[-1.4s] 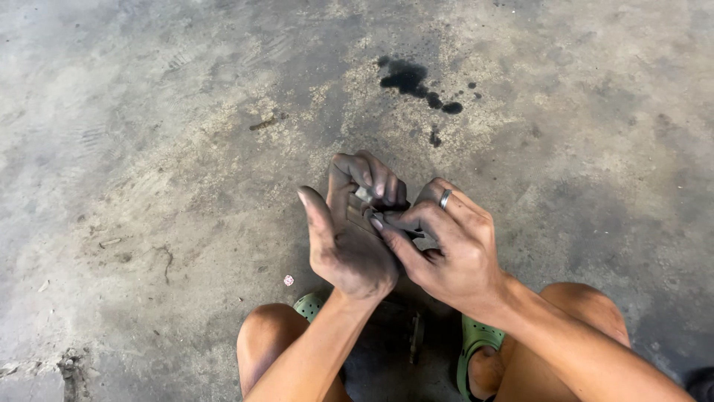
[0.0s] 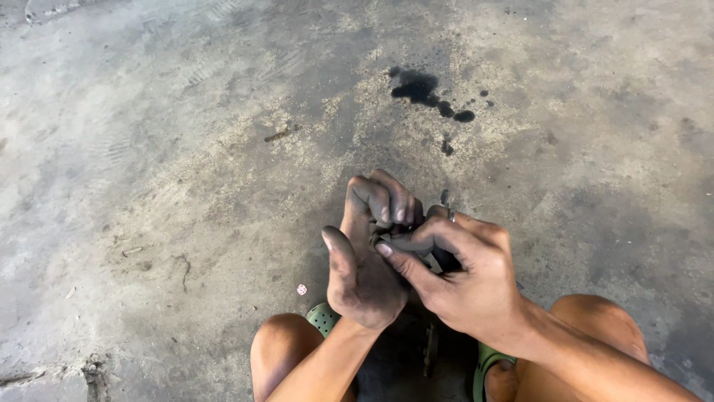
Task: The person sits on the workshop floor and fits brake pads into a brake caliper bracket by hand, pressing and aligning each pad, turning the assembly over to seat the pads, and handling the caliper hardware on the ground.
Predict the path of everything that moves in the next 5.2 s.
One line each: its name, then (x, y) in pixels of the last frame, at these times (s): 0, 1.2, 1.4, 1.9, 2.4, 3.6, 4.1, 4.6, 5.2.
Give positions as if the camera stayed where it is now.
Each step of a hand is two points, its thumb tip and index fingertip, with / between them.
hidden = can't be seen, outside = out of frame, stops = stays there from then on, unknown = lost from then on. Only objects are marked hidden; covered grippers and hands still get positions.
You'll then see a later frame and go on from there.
worn metal brake pad: (383, 231) (377, 226) (369, 236) (342, 233) (373, 246) (345, 248) (370, 251) (376, 251) (334, 261)
folded gray sandpaper: (411, 250) (381, 234) (379, 243) (399, 238) (378, 278) (424, 245) (416, 268) (373, 268) (414, 235)
left hand: (315, 234)/(381, 223) (306, 237)/(379, 219) (293, 249)/(366, 230) (234, 267)/(318, 242) (298, 265)/(364, 244) (207, 238)/(301, 246) (278, 272)/(359, 250) (281, 271)/(357, 254) (183, 268)/(285, 265)
right hand: (393, 252)/(405, 242) (382, 270)/(381, 243) (376, 271)/(372, 245) (390, 251)/(392, 234) (384, 287)/(377, 257) (422, 254)/(421, 239) (397, 281)/(392, 258) (395, 298)/(373, 270) (410, 240)/(410, 224)

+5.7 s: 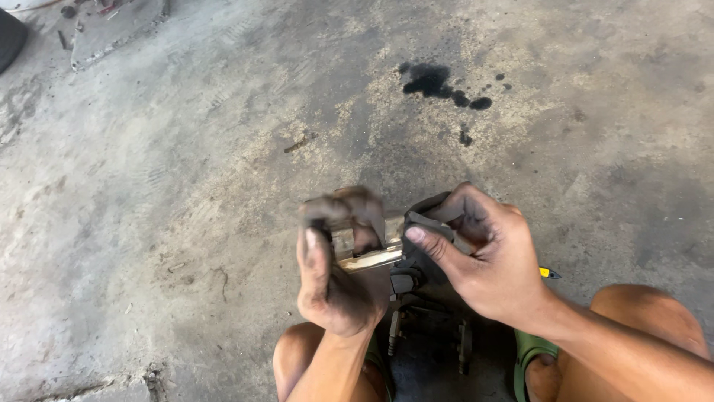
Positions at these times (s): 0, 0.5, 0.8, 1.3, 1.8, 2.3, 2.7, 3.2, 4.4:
worn metal brake pad: (366, 250) (415, 238) (384, 234) (384, 246) (385, 249) (390, 258) (390, 245) (392, 252) (427, 205)
folded gray sandpaper: (428, 228) (454, 223) (450, 219) (432, 240) (423, 269) (429, 267) (426, 262) (418, 268) (470, 196)
left hand: (306, 238)/(342, 209) (397, 225)/(434, 179) (362, 227)/(403, 203) (363, 255)/(393, 220) (376, 260)/(396, 231) (383, 264)/(403, 245) (375, 246)/(396, 226) (378, 256)/(399, 238) (423, 235)/(425, 213)
right hand: (417, 235)/(428, 228) (465, 219)/(472, 211) (456, 215)/(449, 207) (436, 245)/(417, 215) (410, 284)/(406, 276) (413, 285)/(407, 263) (412, 275)/(409, 259) (412, 285)/(405, 273) (467, 182)/(471, 189)

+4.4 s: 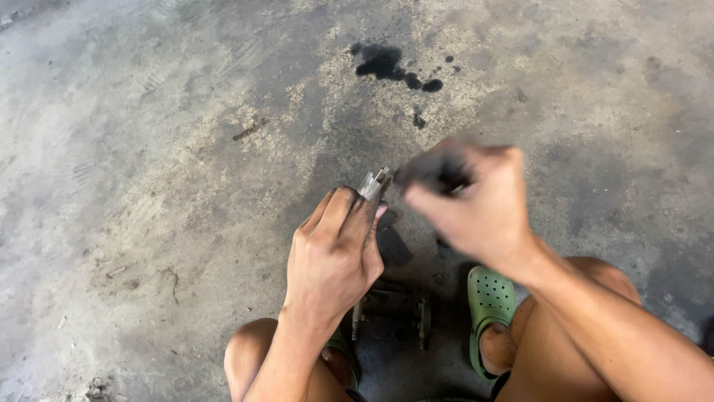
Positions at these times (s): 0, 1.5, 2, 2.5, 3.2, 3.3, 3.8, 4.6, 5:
worn metal brake pad: (375, 190) (369, 184) (327, 174) (356, 180) (353, 165) (356, 165) (314, 165) (310, 174) (354, 173)
folded gray sandpaper: (417, 179) (432, 178) (391, 229) (412, 196) (439, 167) (426, 184) (412, 193) (408, 181) (419, 183)
left hand: (372, 221)/(373, 198) (374, 205)/(377, 182) (346, 193)/(347, 175) (373, 199)/(378, 184) (362, 185)/(372, 175) (366, 186)/(374, 173) (319, 186)/(329, 163) (327, 193)/(333, 171) (357, 189)/(366, 172)
right hand: (414, 164)/(418, 171) (413, 171)/(426, 170) (387, 229)/(387, 216) (398, 200)/(412, 191) (428, 161)/(438, 152) (412, 184)/(420, 171) (399, 198)/(405, 181) (404, 175)/(410, 175) (404, 181)/(417, 166)

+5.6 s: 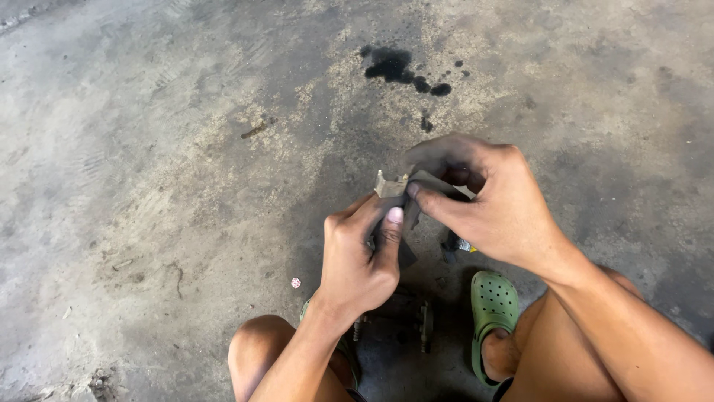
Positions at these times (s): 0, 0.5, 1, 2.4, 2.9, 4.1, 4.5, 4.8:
worn metal brake pad: (392, 192) (395, 195) (389, 214) (384, 222) (372, 212) (374, 231) (363, 242) (372, 249)
folded gray sandpaper: (435, 190) (430, 182) (436, 174) (430, 205) (432, 188) (434, 196) (435, 214) (431, 226)
left hand: (397, 210)/(404, 203) (410, 217)/(405, 206) (398, 230)/(393, 225) (410, 235)/(404, 229) (405, 218)/(382, 200) (391, 220)/(395, 209) (400, 233)/(394, 221) (386, 236)/(389, 228)
right hand: (419, 194)/(413, 170) (421, 190)/(411, 172) (438, 153)/(422, 141) (402, 212)/(396, 181) (405, 196)/(407, 163) (413, 215)/(410, 200) (413, 238)/(410, 221) (409, 256)/(406, 236)

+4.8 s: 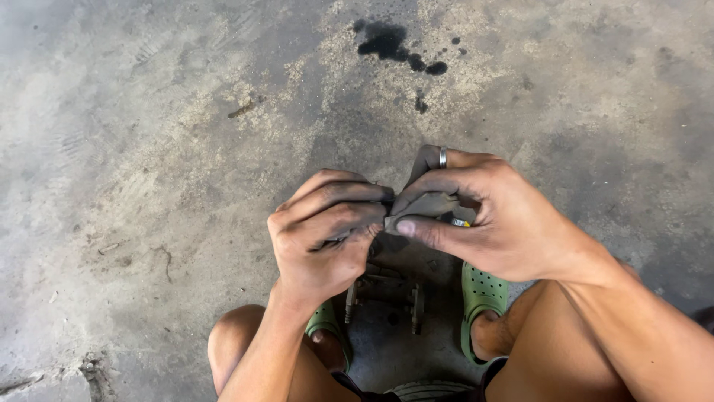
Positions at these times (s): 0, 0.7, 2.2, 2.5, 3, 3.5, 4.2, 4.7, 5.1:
worn metal brake pad: (363, 232) (362, 222) (365, 216) (364, 229) (376, 227) (368, 208) (387, 210) (375, 218) (380, 217)
folded gray sandpaper: (424, 209) (447, 168) (396, 207) (395, 208) (394, 197) (401, 202) (450, 154) (412, 202) (407, 196)
left hand: (377, 219)/(380, 210) (386, 212)/(377, 209) (382, 221)/(380, 154) (380, 224)/(381, 159) (399, 222)/(400, 170) (393, 218)/(393, 150) (403, 216)/(389, 139) (409, 227)/(398, 163) (408, 219)/(393, 213)
right hand: (401, 240)/(397, 218) (438, 195)/(424, 176) (376, 223)/(378, 202) (369, 222)/(378, 201) (380, 213)/(388, 204) (386, 216)/(389, 209) (438, 162)/(433, 149) (398, 208)/(408, 203) (405, 189)/(410, 192)

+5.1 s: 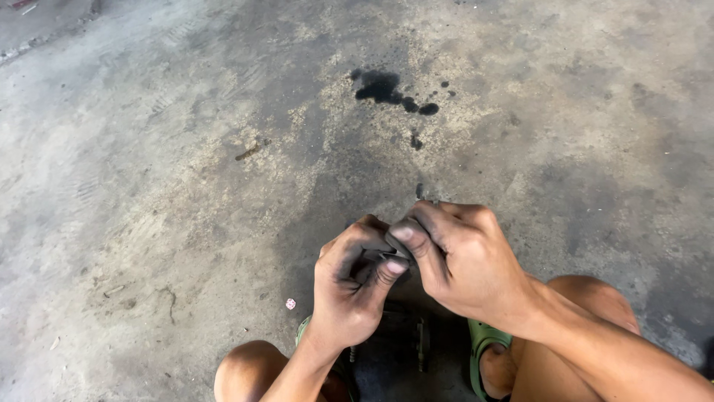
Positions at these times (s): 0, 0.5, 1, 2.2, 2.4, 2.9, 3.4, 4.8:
worn metal brake pad: (379, 258) (372, 247) (389, 273) (371, 259) (361, 250) (344, 244) (351, 262) (333, 234)
folded gray sandpaper: (404, 237) (402, 241) (410, 241) (402, 252) (399, 243) (397, 241) (404, 236) (380, 220)
left hand: (405, 260)/(391, 253) (363, 248)/(371, 242) (377, 259)/(382, 265) (368, 258)/(367, 257) (372, 254)/(364, 255) (348, 253)/(349, 255) (332, 254)/(346, 254) (359, 223)/(358, 217)
right hand: (401, 230)/(406, 233) (394, 246)/(394, 228) (393, 252)/(394, 247) (395, 260)/(395, 244) (393, 249)/(398, 230) (395, 246)/(393, 218) (407, 243)/(399, 221) (398, 236)/(401, 193)

